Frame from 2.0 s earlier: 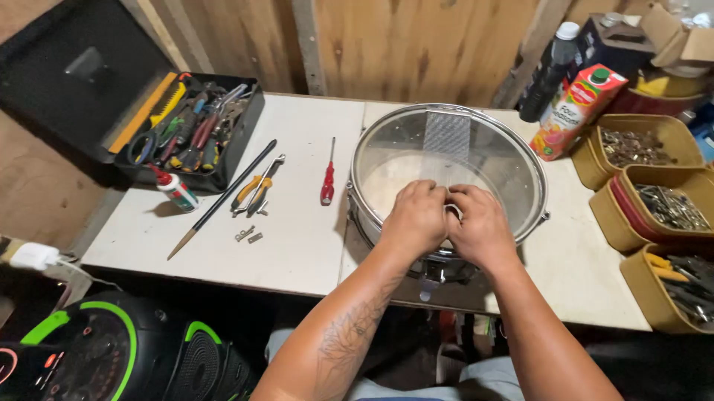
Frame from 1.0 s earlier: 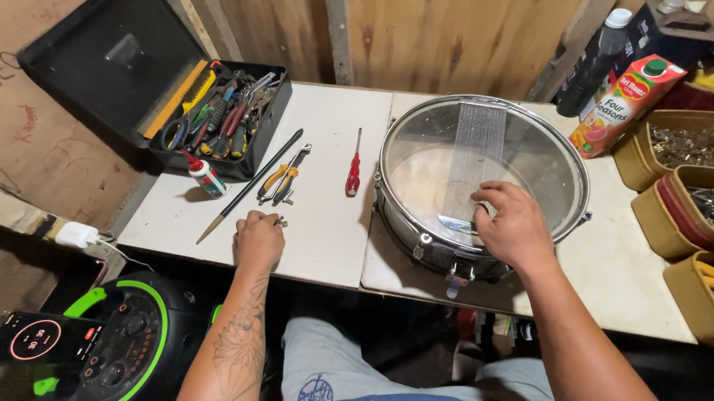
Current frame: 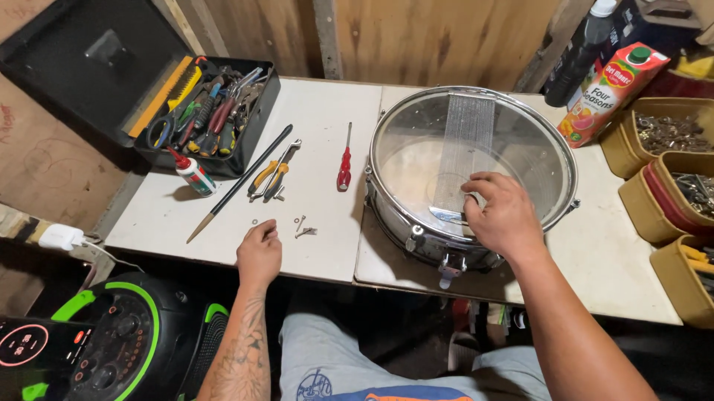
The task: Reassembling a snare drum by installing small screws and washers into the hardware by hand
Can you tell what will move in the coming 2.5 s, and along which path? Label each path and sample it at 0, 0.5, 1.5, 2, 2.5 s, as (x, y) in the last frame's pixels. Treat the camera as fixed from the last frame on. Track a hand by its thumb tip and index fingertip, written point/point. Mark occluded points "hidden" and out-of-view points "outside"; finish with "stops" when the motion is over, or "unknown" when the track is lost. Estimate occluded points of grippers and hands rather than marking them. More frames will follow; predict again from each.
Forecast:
left hand: (271, 242)/(272, 224) (272, 234)/(269, 223) (296, 242)/(296, 222) (292, 240)/(294, 221) (308, 228)/(302, 225)

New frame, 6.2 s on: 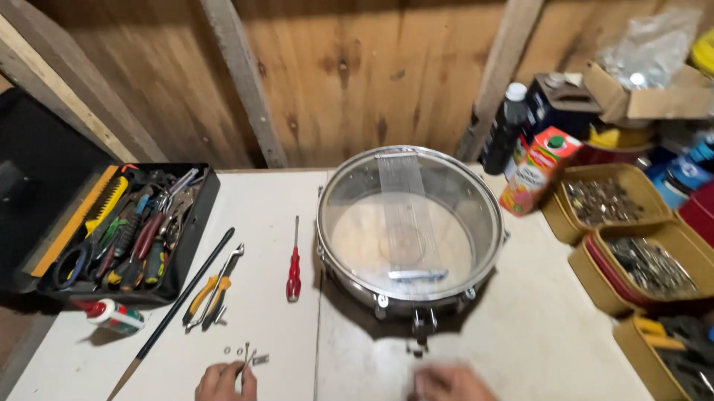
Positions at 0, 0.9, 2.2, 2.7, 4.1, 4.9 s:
long silver screw: hidden hidden (350, 324) (376, 333) (378, 359) (385, 355)
left hand: (248, 366)/(244, 360) (243, 365)/(238, 363) (271, 344)/(268, 327) (346, 341)/(348, 324) (374, 369)/(375, 358) (381, 369)/(381, 359)

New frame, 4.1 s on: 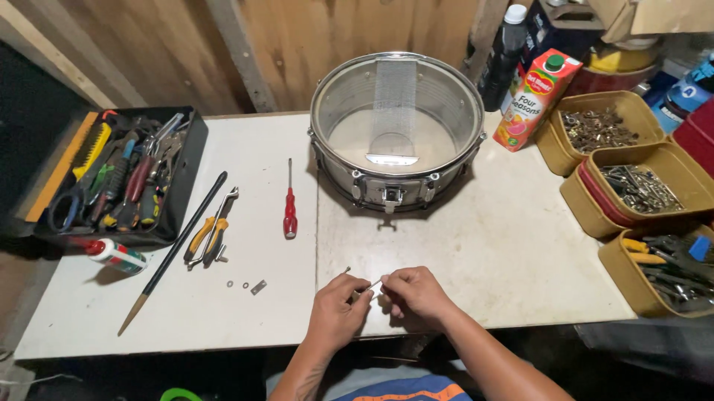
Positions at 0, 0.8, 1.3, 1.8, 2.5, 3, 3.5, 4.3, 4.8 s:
long silver screw: (374, 284) (380, 281) (380, 284) (378, 282) (379, 286) (378, 290) (377, 290) (396, 267) hidden
left hand: (371, 293)/(370, 284) (377, 292)/(377, 284) (379, 291)/(377, 284) (374, 292)/(375, 284) (372, 290)/(373, 289) (371, 290)/(373, 294) (368, 289)/(370, 298) (346, 283)/(348, 279) (310, 282)/(307, 282)
right hand: (378, 277)/(390, 297) (377, 278)/(381, 290) (382, 279)/(381, 286) (373, 275)/(385, 290) (377, 281)/(377, 266) (376, 278)/(382, 264) (377, 278)/(379, 262) (390, 274)/(397, 262) (390, 275)/(395, 267)

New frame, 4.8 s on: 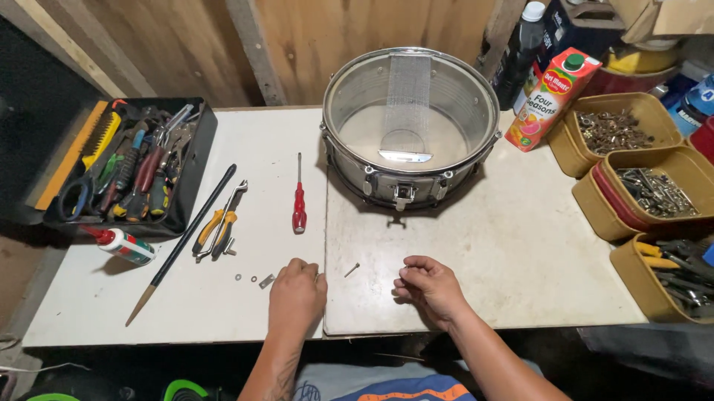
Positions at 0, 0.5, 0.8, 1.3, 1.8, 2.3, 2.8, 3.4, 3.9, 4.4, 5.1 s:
long silver screw: (351, 270) (365, 278) (374, 283) (375, 287) (377, 299) (387, 292) (379, 293) (386, 295) (389, 297) (379, 298) (378, 301)
left hand: (320, 277)/(317, 277) (365, 280)/(365, 261) (371, 290)/(376, 282) (377, 293)/(377, 285) (373, 304)/(373, 298) (377, 296)/(380, 295) (369, 299)/(371, 295) (378, 299)/(381, 295) (387, 303)/(385, 295) (381, 303)/(381, 295) (381, 305)/(379, 298)
right hand: (401, 272)/(406, 264) (399, 279)/(396, 274) (393, 286)/(384, 279) (384, 281)/(385, 290) (383, 292)/(381, 295) (388, 283)/(390, 292) (386, 280)/(397, 301) (390, 285)/(395, 299) (394, 280)/(407, 306) (391, 291)/(397, 304) (387, 291)/(394, 306)

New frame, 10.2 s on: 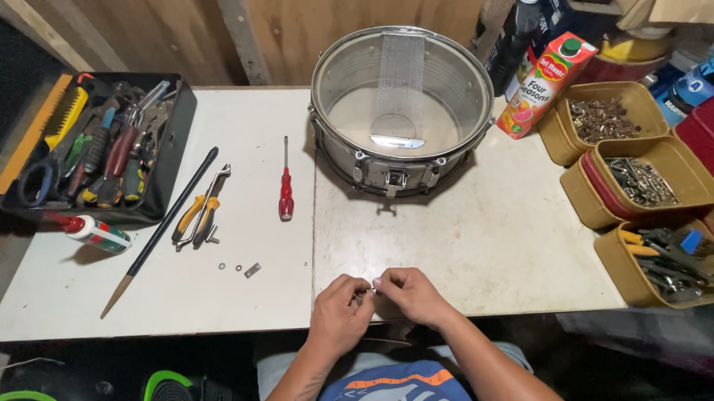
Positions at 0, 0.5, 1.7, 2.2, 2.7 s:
long silver screw: (369, 290) (369, 289) (367, 285) (374, 282) (359, 266)
left hand: (368, 294)/(369, 289) (368, 294)/(369, 288) (366, 289)/(367, 285) (368, 289)/(367, 286) (354, 273)/(350, 258)
right hand: (376, 282)/(382, 295) (378, 280)/(382, 291) (376, 274)/(380, 287) (382, 286)/(377, 277) (405, 275)/(398, 255)

